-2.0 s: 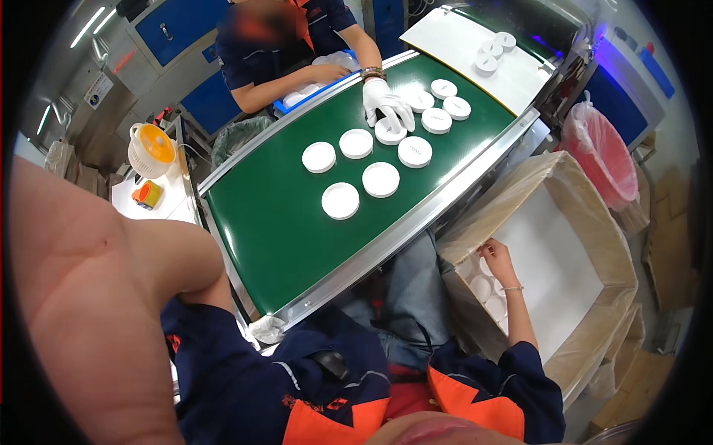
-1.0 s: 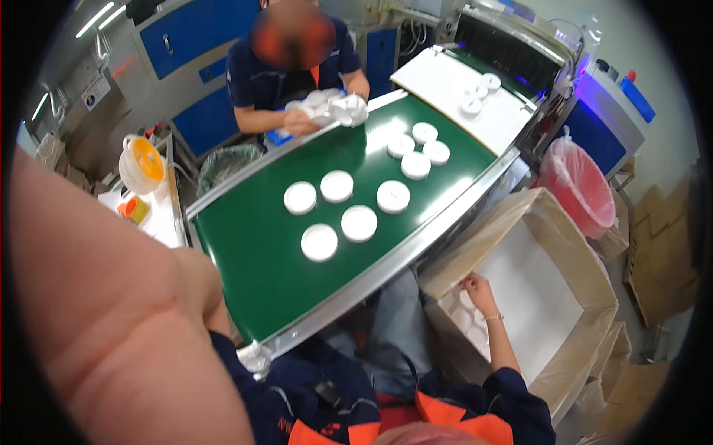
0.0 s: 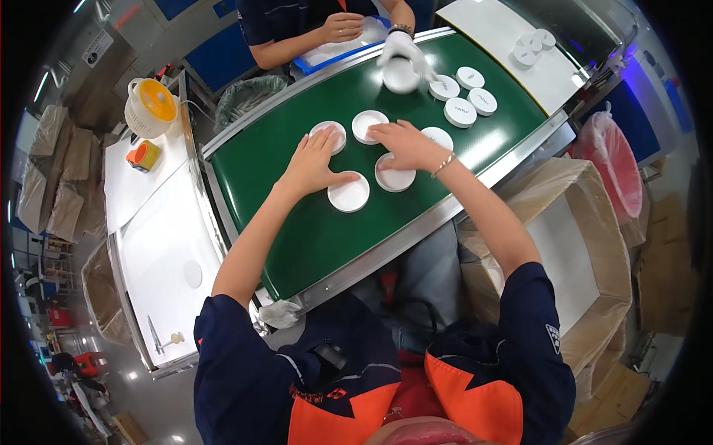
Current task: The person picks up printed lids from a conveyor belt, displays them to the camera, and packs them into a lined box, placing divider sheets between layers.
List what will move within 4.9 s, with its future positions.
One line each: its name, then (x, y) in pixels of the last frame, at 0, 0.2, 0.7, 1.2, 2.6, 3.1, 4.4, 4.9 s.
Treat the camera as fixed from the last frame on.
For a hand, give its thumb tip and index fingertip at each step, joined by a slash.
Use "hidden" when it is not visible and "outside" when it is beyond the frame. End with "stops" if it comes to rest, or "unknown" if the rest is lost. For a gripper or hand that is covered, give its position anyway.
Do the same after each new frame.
bunch of four white printed lids: (360, 158) (359, 159) (353, 158) (353, 174) (518, 211) (546, 225) (532, 341) (527, 340)
left hand: (353, 180)/(337, 132) (351, 181)/(336, 134) (334, 164)/(331, 156) (335, 188)/(337, 169) (210, 191)/(199, 180) (209, 191)/(200, 182) (206, 192)/(198, 183) (213, 199)/(207, 188)
right hand: (383, 169)/(369, 134) (380, 175)/(355, 132) (372, 170)/(366, 142) (366, 187)/(339, 178) (531, 232)/(518, 194) (544, 260)/(549, 225) (524, 346)/(528, 341) (526, 343)/(529, 341)

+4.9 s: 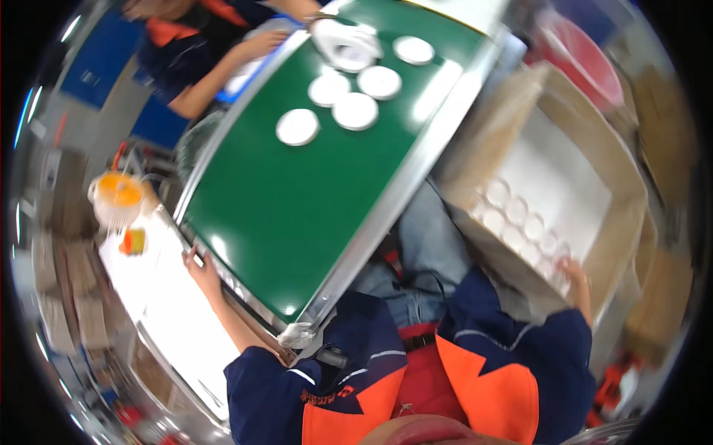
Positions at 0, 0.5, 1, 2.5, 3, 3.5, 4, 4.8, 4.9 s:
bunch of three white printed lids: hidden (404, 54) (409, 56) (286, 199) (286, 183) (282, 171) (338, 81) (341, 85) (336, 87)
right hand: (555, 267)/(558, 263) (467, 122)/(461, 96) (416, 70)/(414, 56) (315, 204)/(309, 195) (284, 192)/(272, 164) (286, 161)/(281, 155) (331, 82)/(332, 72) (338, 82)/(334, 76) (337, 81)/(332, 76)

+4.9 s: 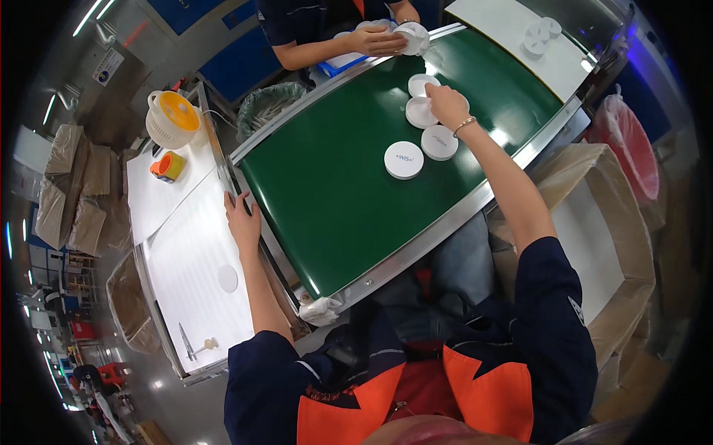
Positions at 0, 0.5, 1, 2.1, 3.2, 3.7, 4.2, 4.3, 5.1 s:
bunch of three white printed lids: (432, 101) (540, 158) (543, 182) (536, 216) (546, 222) stops
left hand: (253, 204)/(246, 192) (249, 205)/(243, 194) (246, 203)/(241, 192) (300, 179)/(297, 151) (248, 209)/(240, 200) stops
right hand: (434, 96)/(431, 90) (558, 179)/(546, 147) (557, 200)/(545, 166) (524, 235)/(528, 205) (542, 227)/(550, 218) (540, 229)/(553, 214) (547, 225)/(559, 224) (545, 226)/(555, 227) (535, 232)/(550, 219)

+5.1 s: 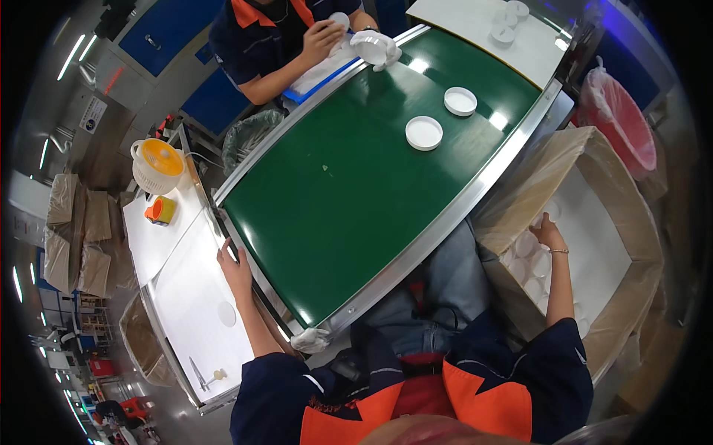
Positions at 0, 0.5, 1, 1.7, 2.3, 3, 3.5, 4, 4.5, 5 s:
bunch of three white printed lids: (440, 118) (440, 118) (440, 118) (440, 118) (416, 123) (417, 130) (495, 201) (541, 198) (577, 245) (560, 233)
right hand: (531, 228)/(546, 212) (530, 228)/(546, 210) (531, 228)/(547, 207) (544, 216)/(556, 202) (400, 137)/(414, 108) (421, 129)/(414, 121) (527, 207)/(503, 179) (545, 212)/(544, 179) (583, 243)/(583, 235) (558, 239)/(563, 230)

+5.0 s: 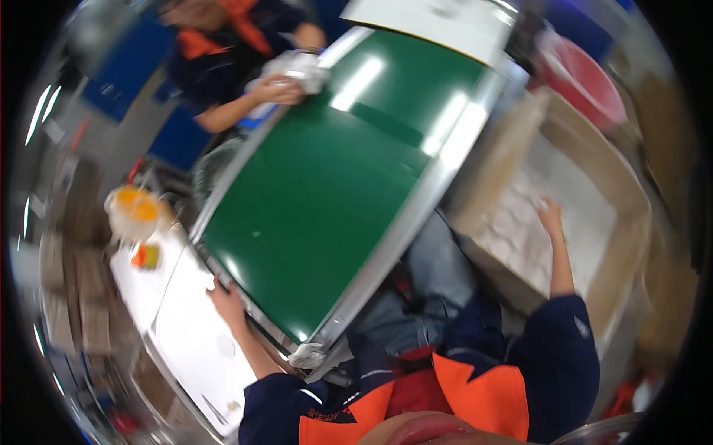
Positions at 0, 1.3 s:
right hand: (537, 209)/(541, 199) (513, 204)/(527, 187)

